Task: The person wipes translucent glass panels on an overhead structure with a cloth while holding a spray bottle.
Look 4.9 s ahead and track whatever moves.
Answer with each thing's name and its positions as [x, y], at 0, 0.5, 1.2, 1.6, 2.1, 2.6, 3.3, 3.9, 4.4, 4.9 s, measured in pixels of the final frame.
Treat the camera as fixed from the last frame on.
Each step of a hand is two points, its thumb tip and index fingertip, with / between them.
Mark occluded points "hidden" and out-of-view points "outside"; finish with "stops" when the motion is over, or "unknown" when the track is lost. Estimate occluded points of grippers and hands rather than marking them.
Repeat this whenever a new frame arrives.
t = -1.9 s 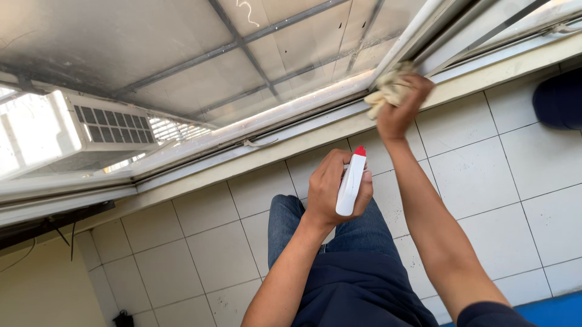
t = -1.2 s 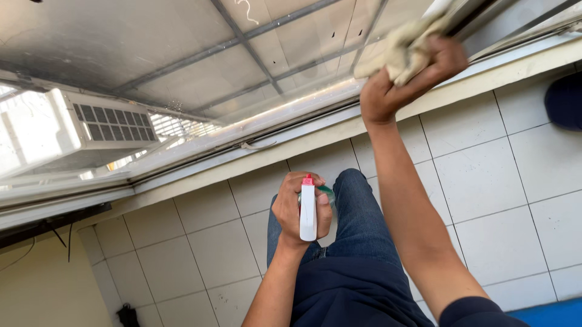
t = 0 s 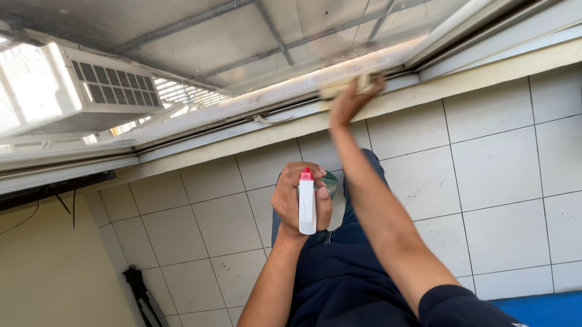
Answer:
green spray bottle with white and red head: [312, 195] [286, 196] [280, 193] [280, 194] [251, 217] [208, 245] [185, 251] [243, 270] outside [386, 259]
pale yellow cloth: [349, 86] [351, 71] [303, 92] [363, 76] [375, 76] [298, 107] [247, 121] [322, 86] outside [506, 40]
left hand: [324, 182]/[314, 173] [297, 187]/[286, 177] [290, 179]/[280, 169] [290, 181]/[280, 172] [261, 204]/[250, 197] [215, 233]/[208, 226] [189, 238]/[183, 232] [258, 253]/[243, 249] [341, 296]/[320, 286] [421, 231]/[405, 215]
right hand: [355, 82]/[374, 76] [357, 71]/[381, 60] [306, 93]/[337, 82] [377, 72]/[397, 75] [389, 72]/[408, 67] [302, 91]/[295, 90] [259, 106]/[250, 107] [344, 72]/[331, 72] unknown

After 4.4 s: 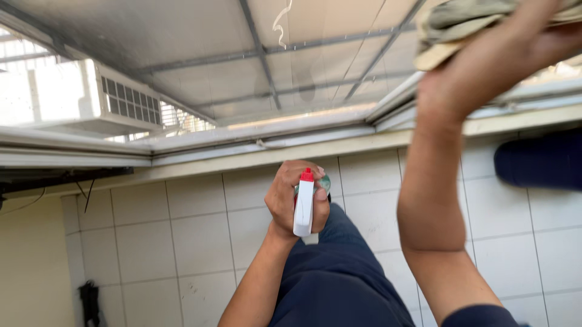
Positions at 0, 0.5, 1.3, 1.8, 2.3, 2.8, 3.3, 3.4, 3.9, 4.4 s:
green spray bottle with white and red head: [307, 198] [344, 169] [296, 201] [231, 219] [185, 221] [180, 216] [174, 211] [172, 208] [155, 220] [129, 240]
pale yellow cloth: [468, 25] [410, 90] [371, 134] [300, 147] [270, 159] [254, 152] [256, 127] [257, 125] [264, 136] [305, 137]
hinged glass window with metal frame: [246, 62] [246, 62] [246, 62] [246, 62] [246, 62] [224, 109] [232, 88] [233, 86] [238, 83] [231, 81]
left hand: [321, 181]/[313, 170] [361, 155]/[353, 146] [304, 185]/[297, 177] [237, 207]/[229, 202] [192, 207]/[186, 203] [188, 204]/[183, 200] [182, 197]/[176, 193] [180, 196]/[174, 192] [160, 206]/[156, 201] [136, 220]/[129, 212]

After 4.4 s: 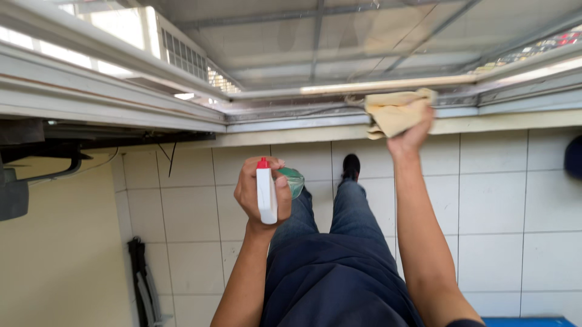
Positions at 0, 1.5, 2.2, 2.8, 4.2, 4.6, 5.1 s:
green spray bottle with white and red head: [275, 188] outside [302, 95] [281, 149] [283, 158] [289, 161] [288, 168]
pale yellow cloth: [397, 111] outside [381, 64] [363, 93] [370, 70] [385, 83] [331, 99]
hinged glass window with metal frame: [346, 44] outside [355, 4] [333, 47] [333, 47] [333, 47] [331, 56]
left hand: [282, 171]/[274, 162] outside [316, 82]/[297, 66] [287, 144]/[276, 142] [283, 160]/[272, 158] [289, 161]/[278, 160] [291, 169]/[281, 167]
right hand: [432, 103]/[421, 88] outside [398, 60]/[408, 51] [383, 84]/[385, 83] [378, 67]/[393, 66] [396, 79]/[406, 70] [335, 78]/[334, 80]

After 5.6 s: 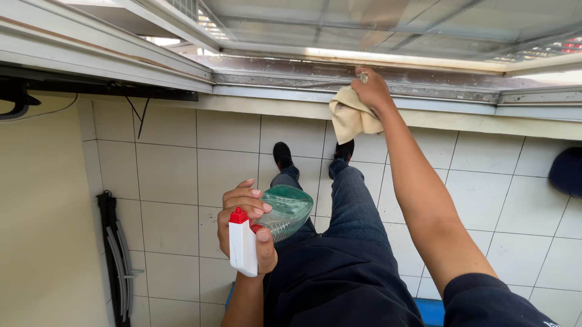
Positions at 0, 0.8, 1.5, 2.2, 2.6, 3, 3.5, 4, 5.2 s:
green spray bottle with white and red head: [266, 224] [255, 246] [247, 252] [296, 291] [402, 317] outside outside outside outside
pale yellow cloth: [352, 114] [344, 119] [353, 113] [400, 193] [463, 276] outside outside outside outside
hinged glass window with metal frame: [359, 29] [351, 40] outside stops
left hand: [268, 232]/[256, 213] [255, 254]/[250, 230] [245, 261]/[242, 236] [326, 279]/[320, 253] [457, 312]/[448, 286] outside/[479, 297] outside outside [503, 315]/[480, 289]
right hand: [353, 83]/[357, 70] [356, 96]/[353, 94] [387, 100]/[375, 96] [435, 185]/[414, 168] [486, 248]/[460, 201] outside [556, 133]/[560, 136] [550, 100]/outside outside

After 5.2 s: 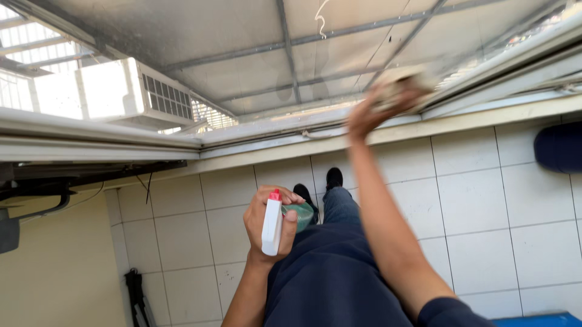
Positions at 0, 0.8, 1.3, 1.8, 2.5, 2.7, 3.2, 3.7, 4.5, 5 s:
green spray bottle with white and red head: [281, 221] [356, 174] [384, 162] [372, 156] [311, 159] [306, 162] [247, 187] [221, 202] [362, 305] outside
pale yellow cloth: [401, 88] [498, 49] [509, 69] [374, 103] [366, 118] [419, 101] [302, 116] [285, 157] [390, 291] outside
left hand: [294, 204]/[286, 198] [373, 167]/[360, 159] [401, 152]/[386, 147] [390, 148]/[377, 142] [325, 151]/[315, 147] [318, 155]/[310, 152] [256, 179]/[250, 177] [232, 188]/[226, 183] [369, 294]/[376, 255] outside/[522, 309]
right hand: [384, 88]/[414, 83] [465, 58]/[507, 45] [516, 72]/[537, 74] [370, 111]/[366, 97] [377, 112]/[391, 111] [427, 97]/[439, 100] [299, 117]/[313, 115] [306, 153]/[295, 146] outside/[450, 274] outside/[497, 294]

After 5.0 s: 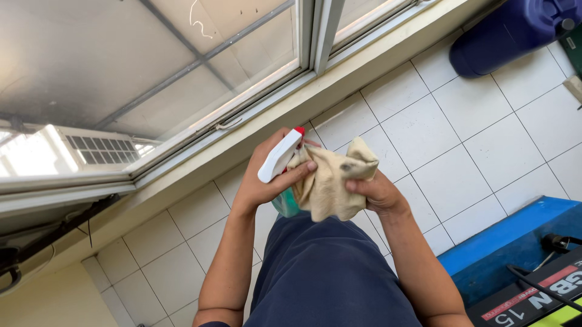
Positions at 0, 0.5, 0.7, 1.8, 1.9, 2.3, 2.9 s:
green spray bottle with white and red head: [284, 174] [313, 94] [329, 64] [528, 1] outside outside outside
pale yellow cloth: [334, 180] [364, 86] [370, 70] outside outside outside outside
left hand: [311, 167]/[300, 147] [352, 101]/[330, 68] [368, 76]/[347, 48] outside outside outside outside
right hand: [355, 183]/[328, 159] [385, 100]/[368, 82] [406, 68]/[373, 58] outside outside outside outside

